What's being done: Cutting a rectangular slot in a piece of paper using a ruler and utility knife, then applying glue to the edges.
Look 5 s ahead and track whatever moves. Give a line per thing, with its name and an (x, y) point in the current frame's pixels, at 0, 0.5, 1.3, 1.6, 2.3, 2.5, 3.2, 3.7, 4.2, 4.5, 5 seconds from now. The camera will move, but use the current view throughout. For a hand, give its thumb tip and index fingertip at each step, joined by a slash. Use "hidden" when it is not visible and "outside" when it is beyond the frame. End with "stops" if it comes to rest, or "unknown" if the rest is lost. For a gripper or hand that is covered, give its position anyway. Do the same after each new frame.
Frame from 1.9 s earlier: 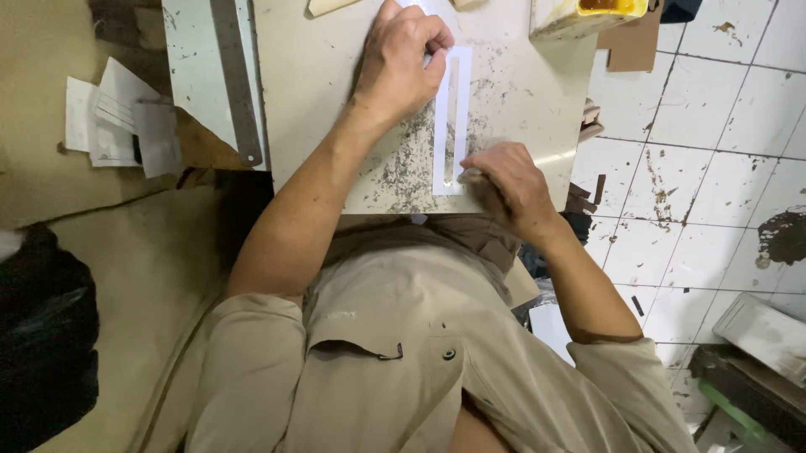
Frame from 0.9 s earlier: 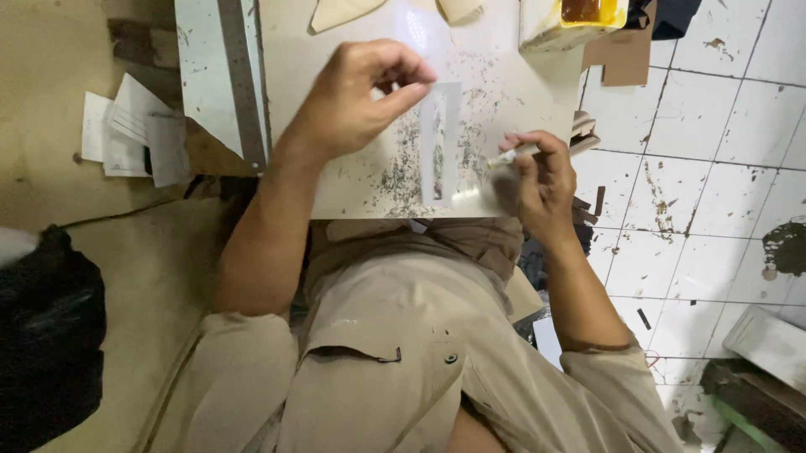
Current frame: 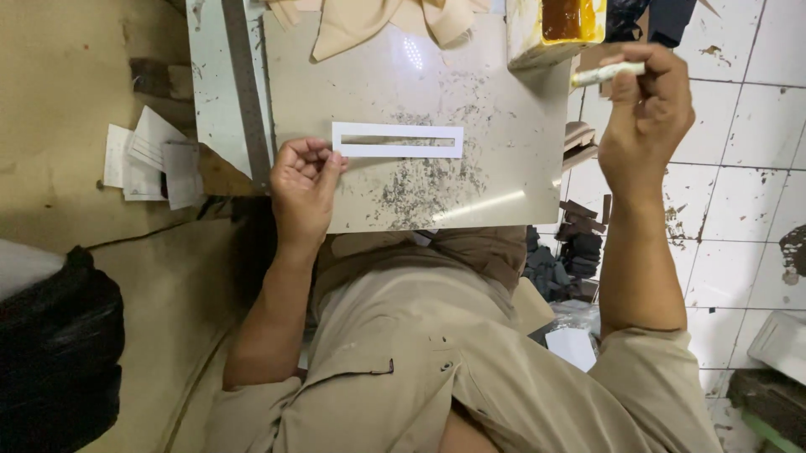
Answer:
white slotted paper strip: (398, 141) (400, 143) (394, 145) (394, 145) (394, 144) (394, 145) (395, 143) (394, 142) (393, 136) (404, 150) (415, 138)
white glue applicator stick: (608, 73) (592, 2) (592, 7) (523, 122) (467, 132) (467, 133) (466, 150) (467, 156) (490, 145) (458, 121) (598, 9)
left hand: (337, 156)/(325, 146) (411, 161)/(403, 127) (433, 150)/(421, 130) (427, 153)/(422, 130) (424, 152)/(423, 132) (435, 154)/(421, 132) (432, 152)/(423, 133) (432, 153)/(424, 131) (423, 155)/(425, 136) (398, 164)/(404, 151) (414, 116)/(411, 94)
right hand: (628, 64)/(624, 55) outside outside (523, 117)/(517, 101) (467, 128)/(462, 117) (473, 128)/(466, 119) (485, 157)/(460, 140) (459, 159)/(457, 147) (488, 146)/(477, 135) (469, 116)/(459, 102) outside

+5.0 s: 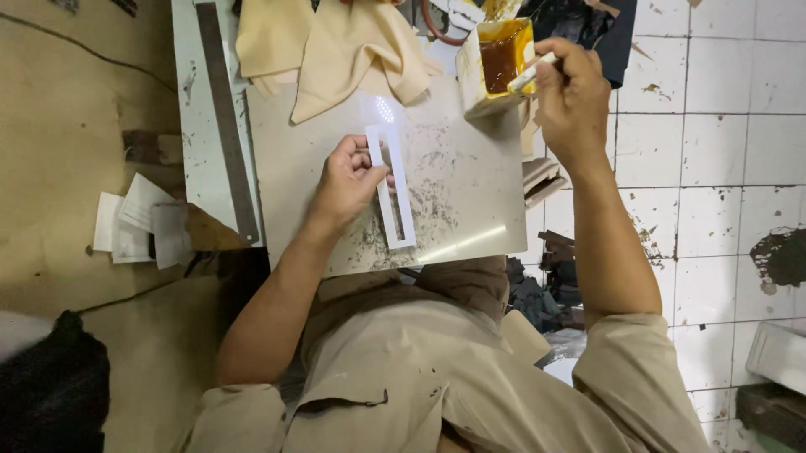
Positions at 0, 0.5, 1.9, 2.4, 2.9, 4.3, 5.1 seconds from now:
white glue applicator stick: (531, 73) (511, 57) (388, 131) (403, 202) (389, 128) (425, 225) (518, 55)
left hand: (388, 167)/(384, 149) (374, 165)/(357, 129) (373, 174)/(364, 135) (371, 174)/(362, 134) (372, 174)/(363, 135) (370, 171)/(360, 135) (370, 162)/(362, 135)
right hand: (543, 64)/(534, 51) (519, 48)/(509, 36) (390, 119)/(384, 116) (406, 196)/(399, 191) (396, 122)/(385, 113) (441, 215)/(425, 220) (530, 43)/(513, 39)

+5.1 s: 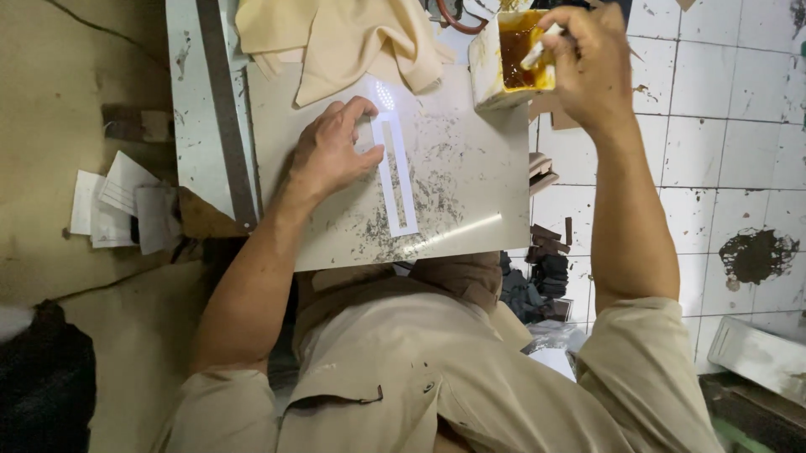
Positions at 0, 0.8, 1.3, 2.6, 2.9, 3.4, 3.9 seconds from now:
white slotted paper strip: (394, 174) (394, 174) (394, 175) (374, 165) (373, 168) (367, 166) (364, 170)
white glue applicator stick: (542, 47) (402, 119) (409, 205) (438, 148) (438, 165) (504, 148) (430, 161)
left hand: (380, 151)/(373, 122) (379, 159)/(371, 120) (378, 153)/(371, 122) (332, 185)/(308, 150) (333, 186)/(309, 152) (327, 186)/(301, 152) (325, 186)/(303, 159)
right hand: (555, 36)/(538, 30) (411, 106)/(399, 102) (415, 200)/(407, 198) (438, 143)/(432, 135) (438, 162)/(432, 155) (518, 139)/(517, 132) (437, 158)/(430, 150)

